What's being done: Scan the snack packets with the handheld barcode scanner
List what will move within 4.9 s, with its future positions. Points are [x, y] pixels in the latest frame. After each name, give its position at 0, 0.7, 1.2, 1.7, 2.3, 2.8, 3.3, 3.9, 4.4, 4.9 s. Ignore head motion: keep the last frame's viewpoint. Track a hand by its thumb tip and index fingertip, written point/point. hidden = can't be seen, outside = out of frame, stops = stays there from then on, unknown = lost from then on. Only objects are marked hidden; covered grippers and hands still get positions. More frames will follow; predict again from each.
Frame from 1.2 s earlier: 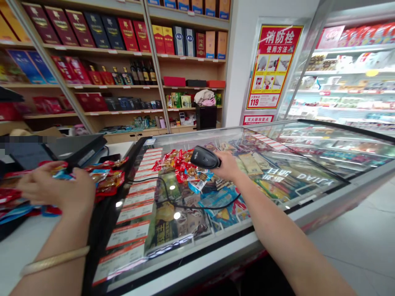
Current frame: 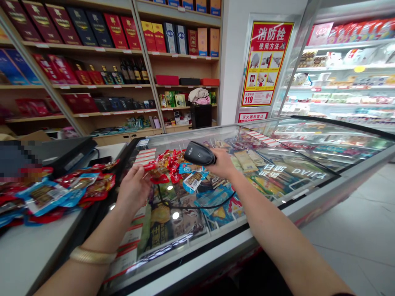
black handheld barcode scanner: [200, 154] [186, 175] [193, 166] [199, 158] [205, 154] [207, 150] [197, 161] [200, 162] [200, 161] [204, 156]
red snack packet: [154, 171] [149, 184] [131, 173] hidden hidden hidden hidden hidden hidden hidden
blue snack packet: [194, 181] [194, 181] [194, 181] [194, 181] [194, 181] [176, 162] [162, 154] [161, 156] [73, 161] hidden
left hand: [146, 167]/[143, 169] [154, 167]/[152, 172] [132, 162]/[132, 165] unknown
right hand: [202, 166]/[202, 160] [193, 185]/[191, 181] [195, 177]/[195, 172] [202, 168]/[201, 163] [208, 163]/[209, 157] [209, 161]/[211, 156] [200, 171]/[201, 166] [202, 172]/[200, 168] [202, 170]/[201, 166] [207, 164]/[207, 161]

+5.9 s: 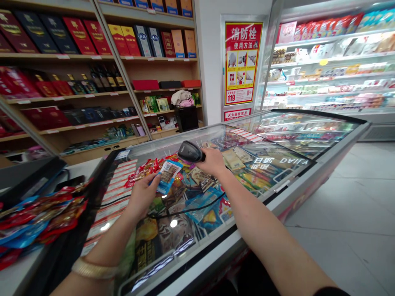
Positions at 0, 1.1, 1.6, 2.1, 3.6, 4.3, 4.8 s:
black handheld barcode scanner: [191, 152] [179, 168] [183, 167] [185, 163] [185, 162] [174, 174] [180, 168]
blue snack packet: [168, 176] [144, 180] outside hidden hidden hidden hidden
red snack packet: hidden hidden [135, 180] [135, 180] [112, 188] [126, 191] [2, 201]
left hand: [163, 175]/[164, 178] [147, 187]/[146, 178] outside/[2, 218] [42, 207]/[43, 202] [119, 196]/[124, 183] [128, 199]/[139, 187] [15, 202]/[12, 209]
right hand: [194, 162]/[196, 158] [186, 177]/[185, 172] [189, 175]/[187, 172] [190, 172]/[188, 168] [190, 172]/[188, 168] [179, 187]/[175, 179] [182, 179]/[179, 174]

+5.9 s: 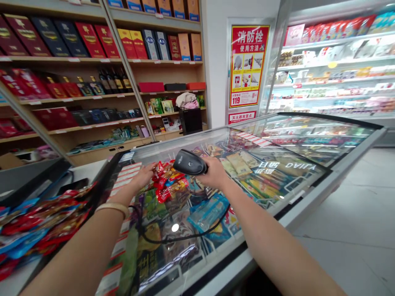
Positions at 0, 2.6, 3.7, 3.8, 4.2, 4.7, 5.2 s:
black handheld barcode scanner: [190, 163] [196, 162] [196, 163] [196, 163] [193, 165] [180, 181] [177, 187]
pile of red snack packets: [167, 178] [167, 178] [174, 201] [175, 204] [172, 212] stops
red snack packet: hidden hidden hidden [162, 188] [146, 195] [140, 192] [146, 188]
left hand: [152, 173]/[158, 165] [91, 178]/[93, 172] unknown
right hand: [193, 175]/[193, 169] [200, 172]/[201, 168] [200, 171]/[202, 167] [200, 173]/[202, 167] [199, 175]/[199, 169] [185, 192]/[185, 182] [181, 198]/[182, 188]

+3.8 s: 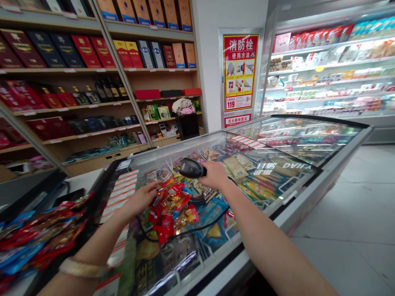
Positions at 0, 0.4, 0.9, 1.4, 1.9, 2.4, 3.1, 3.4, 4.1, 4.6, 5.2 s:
black handheld barcode scanner: [193, 169] [190, 171] [177, 187] [174, 193] [179, 186] [185, 177] [186, 174] [187, 174] [183, 184] [184, 183] [187, 175]
pile of red snack packets: [172, 210] [166, 220] stops
red snack packet: [160, 195] [144, 202] [138, 200] [144, 196] [106, 195] hidden hidden hidden hidden hidden hidden
red snack packet: hidden hidden hidden hidden hidden hidden [163, 199] [158, 197] [114, 198] [74, 199] hidden
left hand: [159, 192]/[164, 184] [142, 208]/[145, 200] [123, 197]/[136, 192] [130, 194]/[145, 184] [107, 195]/[115, 183] [84, 210]/[72, 203] [162, 207]/[157, 199] [159, 205]/[151, 201] unknown
right hand: [197, 177]/[199, 172] [196, 180]/[196, 174] [183, 197]/[182, 187] [178, 204]/[179, 194] [183, 198]/[184, 189] [190, 187]/[190, 181] [191, 186]/[190, 179] [192, 184]/[190, 177] [187, 195]/[189, 189] [189, 192]/[188, 188] [192, 186]/[193, 181]

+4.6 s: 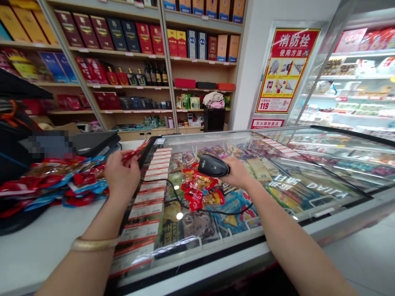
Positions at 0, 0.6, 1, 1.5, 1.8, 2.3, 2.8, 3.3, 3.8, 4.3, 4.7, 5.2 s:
red snack packet: hidden [194, 195] [194, 188] [175, 165] [172, 165] [169, 164] hidden hidden hidden hidden hidden hidden
red snack packet: hidden hidden hidden hidden hidden hidden hidden [190, 178] [183, 169] [174, 161] [174, 161] hidden
left hand: [137, 159]/[135, 157] [164, 168]/[161, 159] [197, 195]/[195, 178] [172, 166]/[171, 171] [168, 164]/[166, 171] [162, 162]/[165, 162] [127, 164]/[115, 169] [190, 187]/[190, 178] [178, 175]/[182, 175] [166, 166]/[168, 168] [166, 166]/[169, 168] unknown

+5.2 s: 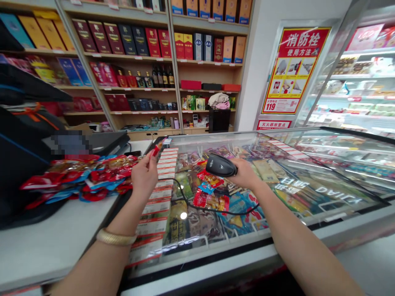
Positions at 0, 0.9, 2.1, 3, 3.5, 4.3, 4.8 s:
black handheld barcode scanner: [221, 166] [222, 161] [214, 171] [223, 161] [223, 161] [220, 160] [220, 159]
red snack packet: [211, 201] [211, 201] [169, 166] [121, 146] hidden hidden hidden
right hand: [222, 175]/[224, 172] [224, 172]/[224, 167] [213, 184]/[213, 173] [219, 173]/[221, 165] stops

